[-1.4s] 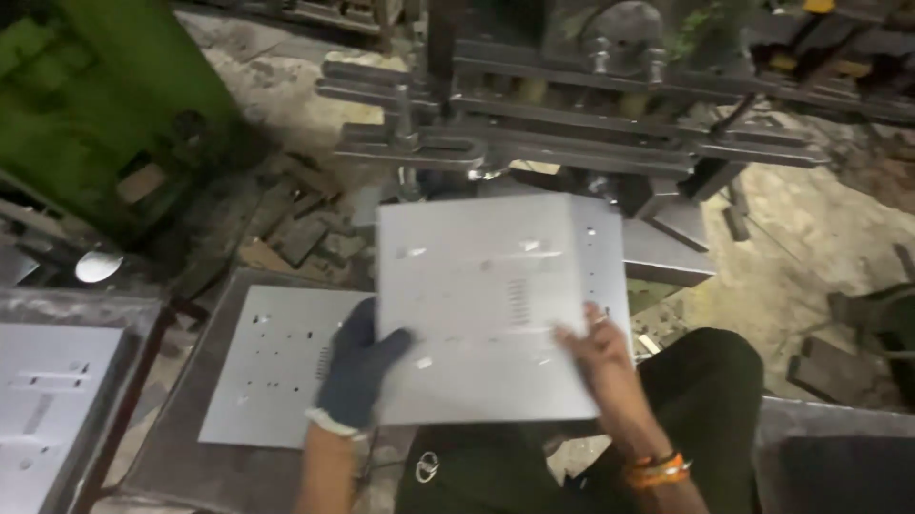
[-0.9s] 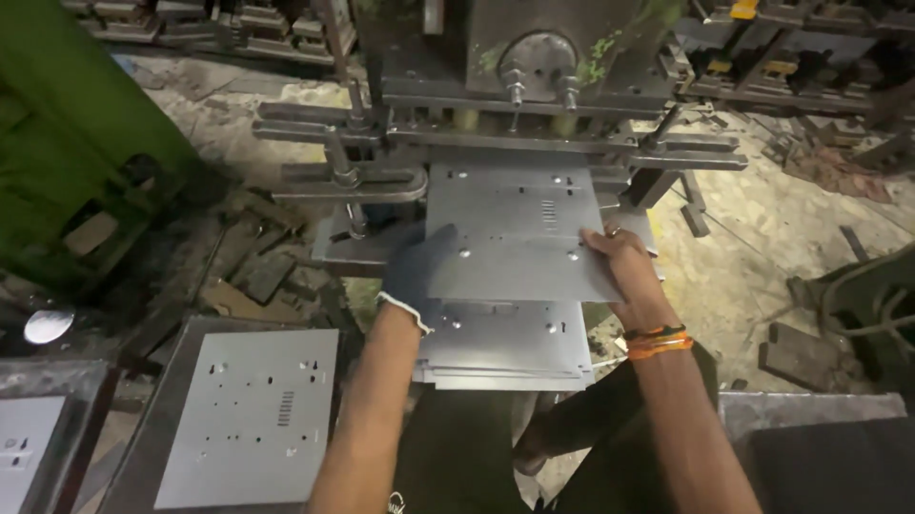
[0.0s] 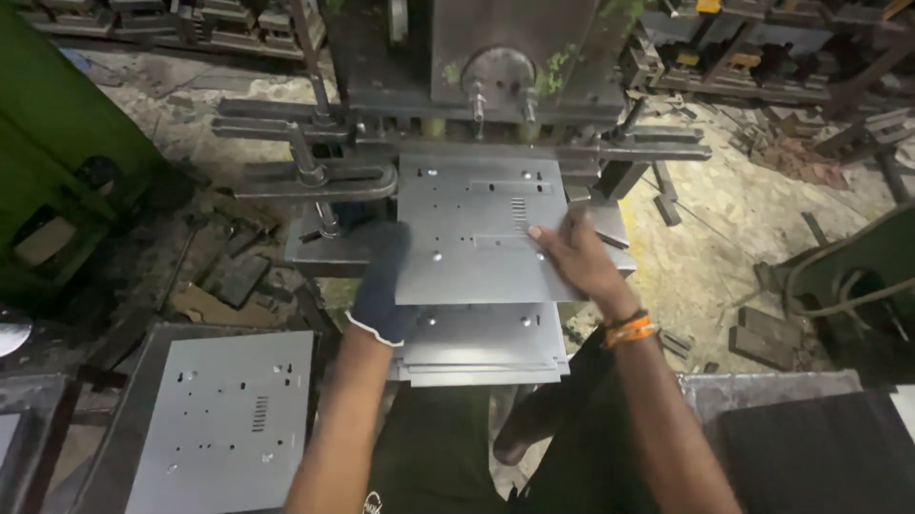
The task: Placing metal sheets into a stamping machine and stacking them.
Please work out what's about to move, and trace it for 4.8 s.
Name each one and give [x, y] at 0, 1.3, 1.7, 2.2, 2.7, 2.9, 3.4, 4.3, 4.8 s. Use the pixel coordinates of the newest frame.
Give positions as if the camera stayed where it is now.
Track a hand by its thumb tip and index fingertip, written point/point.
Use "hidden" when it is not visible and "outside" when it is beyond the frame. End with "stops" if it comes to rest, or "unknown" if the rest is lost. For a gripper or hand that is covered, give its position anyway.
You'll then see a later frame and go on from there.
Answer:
perforated gray metal sheet: [483, 231] [487, 229] [482, 226] [487, 256] [454, 317] stops
perforated gray metal sheet: [226, 423] [226, 423] [226, 423] [226, 423] [226, 423] [230, 422] [227, 414] [229, 408] [216, 406]
left hand: [409, 237]/[428, 225] [424, 208]/[434, 204] [367, 238]/[377, 233] [321, 272]/[333, 273] [193, 400]/[190, 404] [186, 425]/[163, 434] [173, 441]/[126, 449] [180, 443]/[180, 454] [180, 461]/[156, 454]
right hand: [536, 230]/[562, 217] [557, 216]/[562, 205] [550, 208]/[551, 201] [556, 240]/[552, 233] [298, 437]/[288, 432] [277, 451]/[272, 449] [280, 456]/[277, 449] [253, 475]/[269, 437] [248, 447]/[250, 428]

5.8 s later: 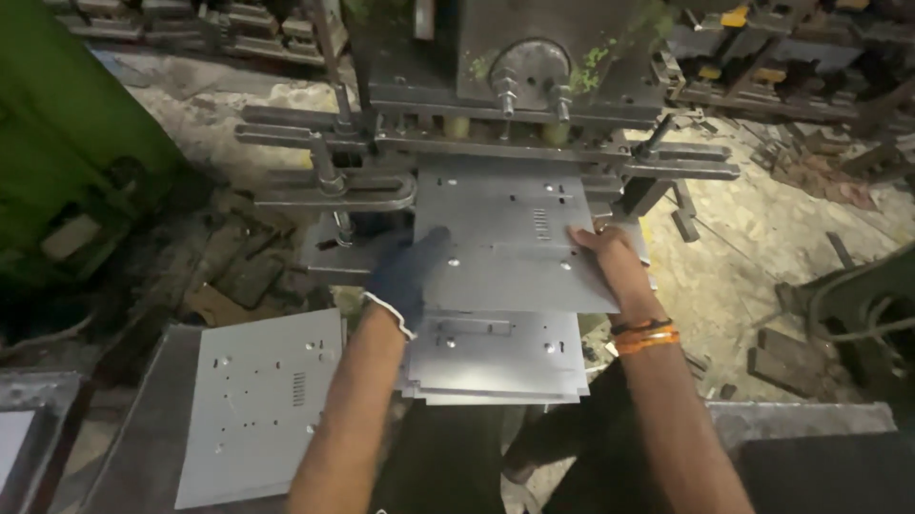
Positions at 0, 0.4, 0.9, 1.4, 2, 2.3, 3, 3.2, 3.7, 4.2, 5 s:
perforated gray metal sheet: [508, 238] [504, 244] [495, 272] [467, 298] [515, 354] [514, 302] [504, 244] [499, 240] [501, 243] [498, 303] [498, 303]
left hand: [444, 237]/[450, 230] [438, 239]/[441, 235] [377, 275]/[437, 257] [355, 326]/[439, 305] [462, 374]/[481, 338] [456, 313]/[479, 275] [442, 221]/[453, 219] [438, 219]/[448, 214] [435, 217]/[443, 213] [343, 265]/[341, 260] [410, 256]/[460, 282]
right hand: [577, 229]/[575, 244] [570, 232]/[577, 252] [546, 269]/[553, 258] [543, 260]/[541, 246] [450, 340]/[435, 270] [585, 267]/[606, 233] [570, 229]/[565, 222] [566, 230]/[569, 221] [565, 232]/[576, 224] [567, 251]/[578, 231] [464, 299]/[482, 287]

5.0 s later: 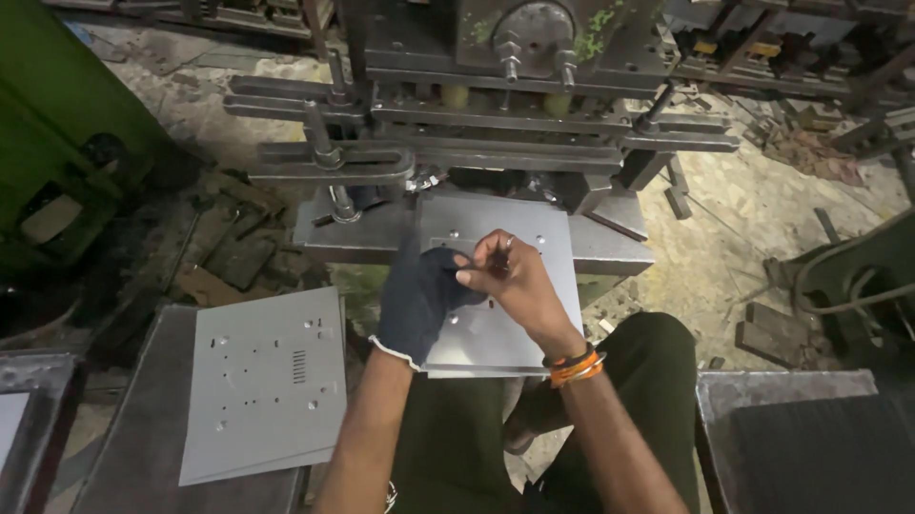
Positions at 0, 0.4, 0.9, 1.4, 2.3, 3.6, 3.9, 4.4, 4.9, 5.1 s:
left hand: [407, 235]/[458, 260] [434, 230]/[509, 249] [521, 273]/[540, 260] [587, 275]/[593, 250] [382, 230]/[382, 220] [465, 281]/[451, 249] [496, 321]/[492, 297] [511, 296]/[503, 273] [517, 349]/[513, 309] [518, 310]/[524, 260]
right hand: [463, 277]/[481, 265] [518, 256]/[531, 255] [560, 274]/[577, 247] [659, 200]/[667, 190] [528, 230]/[525, 224] [510, 295]/[501, 279] [507, 337]/[523, 295] [526, 289]/[530, 285] [524, 275]/[524, 262] [527, 285]/[533, 275]

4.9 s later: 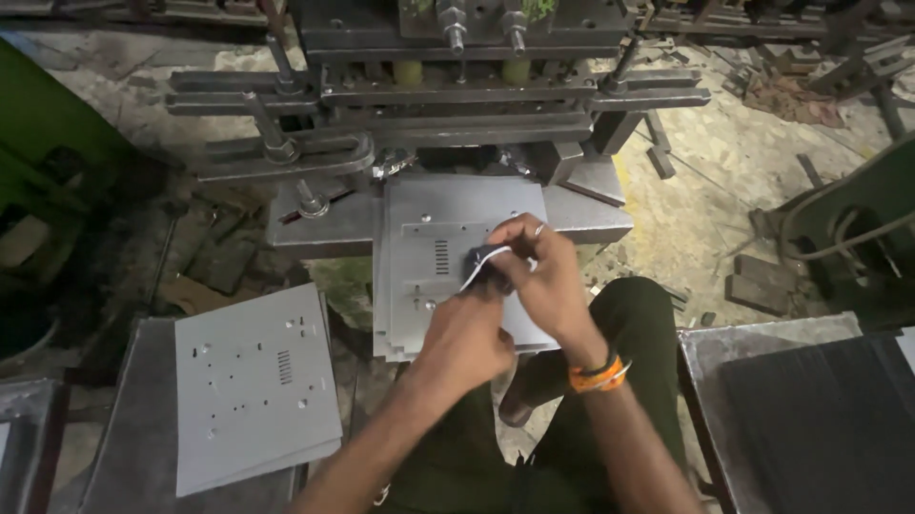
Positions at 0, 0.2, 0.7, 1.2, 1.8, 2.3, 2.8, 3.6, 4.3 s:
left hand: [497, 335]/[490, 294] [492, 297]/[495, 244] [488, 238]/[484, 218] [499, 194]/[505, 194] [361, 170]/[436, 123] [399, 182]/[431, 158] [455, 173]/[485, 165] [358, 225]/[368, 216] [220, 405]/[160, 427]
right hand: [497, 259]/[495, 246] [499, 271]/[503, 259] [498, 281]/[494, 272] [493, 281]/[500, 252] [464, 292]/[480, 277] [456, 290]/[465, 258] [464, 334]/[465, 311] [367, 367]/[368, 370] [282, 437]/[285, 422]

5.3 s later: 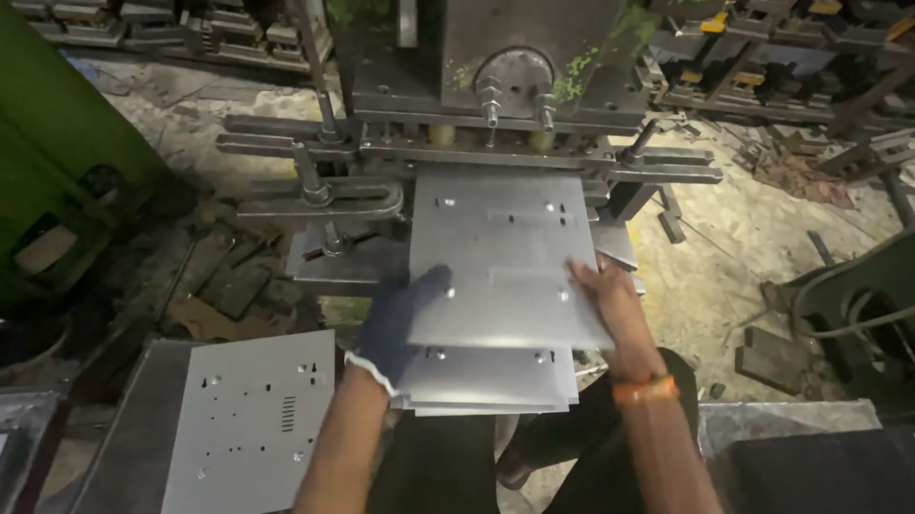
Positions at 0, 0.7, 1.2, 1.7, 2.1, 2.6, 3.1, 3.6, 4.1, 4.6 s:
perforated gray metal sheet: [505, 260] [493, 250] [494, 266] [526, 330] [502, 251] [497, 245] [499, 243] [502, 323] [502, 323] [493, 323]
perforated gray metal sheet: [252, 424] [252, 424] [252, 424] [252, 424] [252, 424] [252, 424] [252, 424] [254, 444] [244, 445] [246, 448]
left hand: [442, 272]/[442, 258] [428, 246]/[435, 244] [408, 253]/[454, 243] [469, 330]/[491, 288] [438, 269]/[451, 245] [416, 232]/[432, 230] [331, 300]/[345, 287] [252, 369]/[255, 357] [197, 459]/[193, 451] [407, 381]/[397, 343]
right hand: [574, 265]/[576, 283] [561, 242]/[564, 253] [543, 255]/[564, 257] [491, 306]/[499, 224] [571, 255]/[591, 276] [565, 241]/[570, 248] [564, 248]/[573, 221] [471, 333]/[469, 310] [322, 441]/[332, 419] [563, 338]/[557, 340]

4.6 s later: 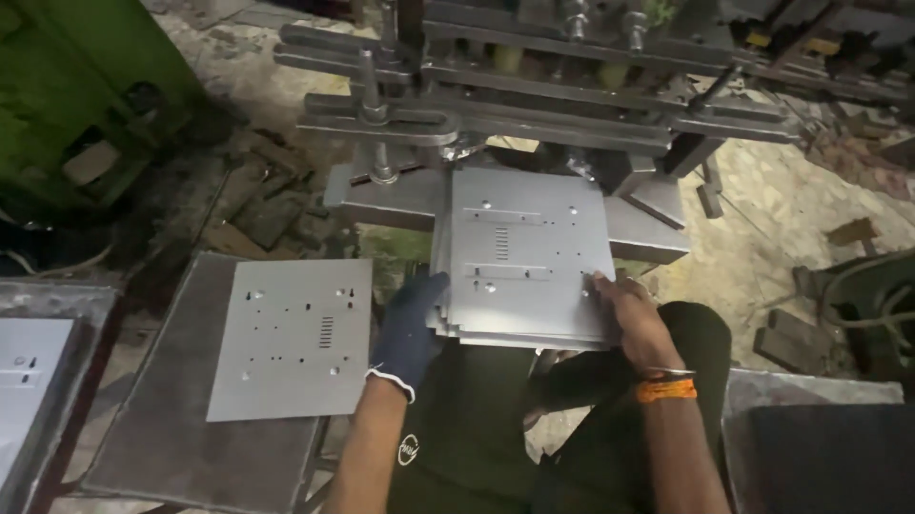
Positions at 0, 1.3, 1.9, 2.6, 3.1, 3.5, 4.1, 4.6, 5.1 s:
perforated gray metal sheet: [295, 338] [288, 342] [402, 282] [552, 175] [558, 177] [556, 176] [577, 272] [574, 186] [561, 173]
left hand: [448, 296]/[438, 262] [236, 350]/[224, 386] [332, 308]/[339, 296] [482, 162]/[485, 160] [486, 164]/[489, 163] [482, 159]/[495, 159] [520, 260]/[526, 248] [506, 194]/[507, 188] [456, 153]/[475, 153]
right hand: [599, 276]/[590, 280] [319, 385]/[315, 377] [475, 300]/[476, 303] [610, 173]/[605, 190] [611, 174]/[603, 180] [600, 166]/[628, 157] [541, 261]/[528, 171] [631, 200]/[623, 200] [615, 179]/[609, 181]

